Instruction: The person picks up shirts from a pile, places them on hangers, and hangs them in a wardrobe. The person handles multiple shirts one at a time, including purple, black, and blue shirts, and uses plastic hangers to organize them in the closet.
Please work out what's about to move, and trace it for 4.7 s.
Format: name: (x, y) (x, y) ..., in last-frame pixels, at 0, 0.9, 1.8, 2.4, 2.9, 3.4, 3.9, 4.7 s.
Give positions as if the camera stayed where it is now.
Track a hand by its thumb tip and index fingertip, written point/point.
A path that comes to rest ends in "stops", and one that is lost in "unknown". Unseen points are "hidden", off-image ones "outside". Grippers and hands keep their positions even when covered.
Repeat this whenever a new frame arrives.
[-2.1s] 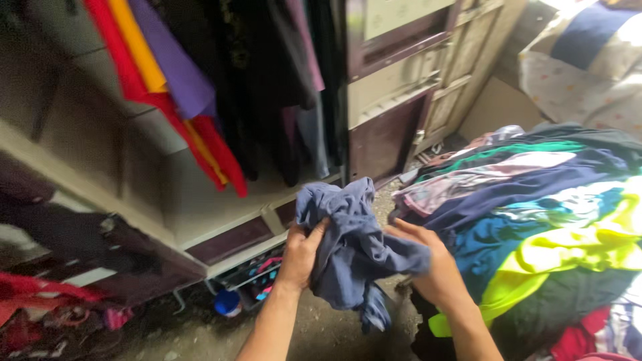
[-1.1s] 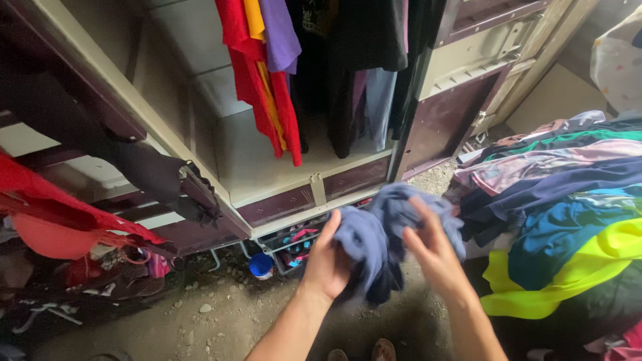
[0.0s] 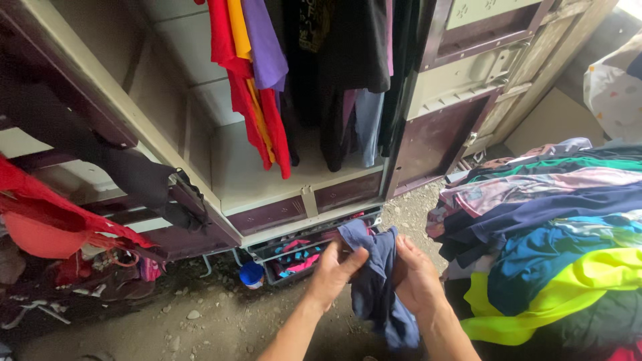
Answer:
slate blue shirt: (379, 281) (371, 279) (395, 266) (409, 279) (374, 286) (405, 277) (428, 280) (424, 249)
left hand: (360, 248)/(363, 234) (363, 236)/(354, 227) (380, 237)/(388, 230) (380, 277)/(385, 265) (392, 271)/(396, 245) (343, 266)/(333, 255) (414, 307)/(417, 306) (399, 261)/(404, 254)
right hand: (400, 242)/(391, 238) (380, 271)/(374, 254) (414, 250)/(440, 201) (437, 240)/(426, 231) (389, 276)/(390, 256) (433, 233)/(416, 224) (449, 233)/(444, 217) (462, 212)/(459, 198)

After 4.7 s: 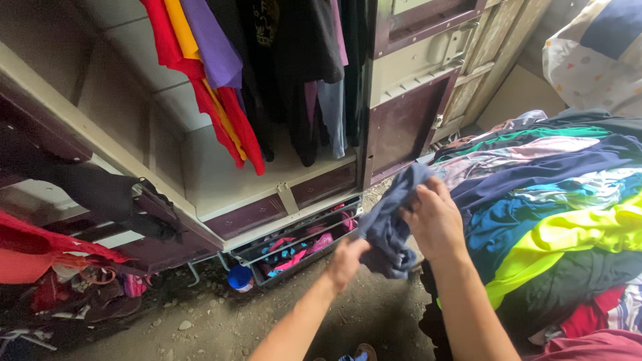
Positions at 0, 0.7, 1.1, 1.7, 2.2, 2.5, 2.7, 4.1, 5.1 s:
slate blue shirt: (391, 226) (370, 252) (365, 247) (374, 243) (369, 238) (380, 216) (372, 220) (387, 212) (215, 201)
left hand: (370, 241)/(376, 234) (366, 242)/(363, 222) (316, 285)/(309, 262) (335, 212)/(360, 218) (348, 215)/(360, 199) (294, 196)/(316, 187) (305, 197)/(355, 191) (286, 199)/(287, 188) (64, 162)/(65, 150)
right hand: (421, 186)/(418, 173) (379, 223)/(370, 213) (415, 195)/(408, 186) (414, 196)/(419, 177) (370, 241)/(352, 246) (458, 189)/(474, 175) (410, 205)/(452, 171) (475, 194)/(470, 178) (129, 42)/(141, 41)

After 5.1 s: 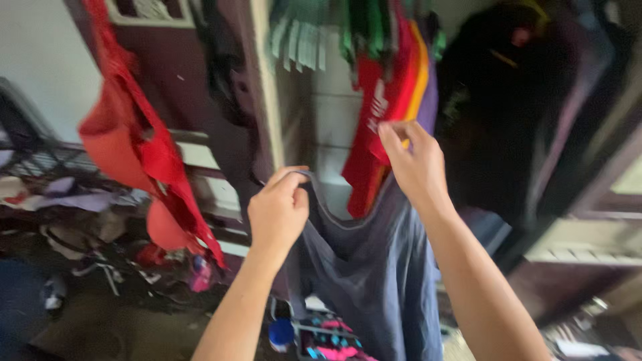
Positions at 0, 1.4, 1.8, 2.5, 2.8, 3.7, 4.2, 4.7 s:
slate blue shirt: (369, 276) (356, 240) outside outside outside (435, 347) outside outside
black plastic hanger: hidden (426, 122) outside outside outside (467, 296) (441, 281) (477, 355)
left hand: (297, 187)/(304, 180) (323, 190)/(331, 170) (398, 267)/(422, 273) (491, 358)/(529, 356) (493, 355)/(525, 348) (476, 310)/(450, 279) (441, 287)/(411, 263) outside/(451, 338)
right hand: (387, 133)/(389, 132) (490, 236)/(485, 227) outside unknown

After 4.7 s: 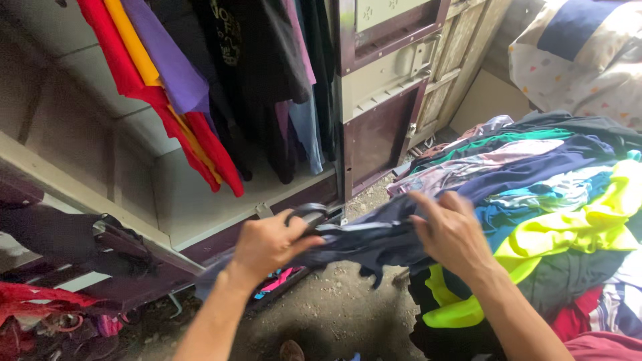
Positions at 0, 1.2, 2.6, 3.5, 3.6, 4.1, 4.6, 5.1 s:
slate blue shirt: (361, 243) (362, 316) (402, 247) (384, 225) (384, 219) (289, 94) (250, 75) (260, 90)
black plastic hanger: (321, 229) (355, 272) (363, 201) (315, 131) (306, 106) outside outside hidden
left hand: (321, 243)/(298, 232) (358, 281)/(339, 260) (298, 225)/(289, 221) (262, 162)/(245, 132) (266, 145)/(243, 111) (214, 61)/(185, 37) (215, 84)/(198, 67) (330, 111)/(294, 75)
right hand: (414, 220)/(412, 199) (426, 285)/(428, 260) (483, 241)/(495, 211) (434, 186)/(444, 161) (421, 162)/(431, 137) outside outside (330, 57)/(339, 14)

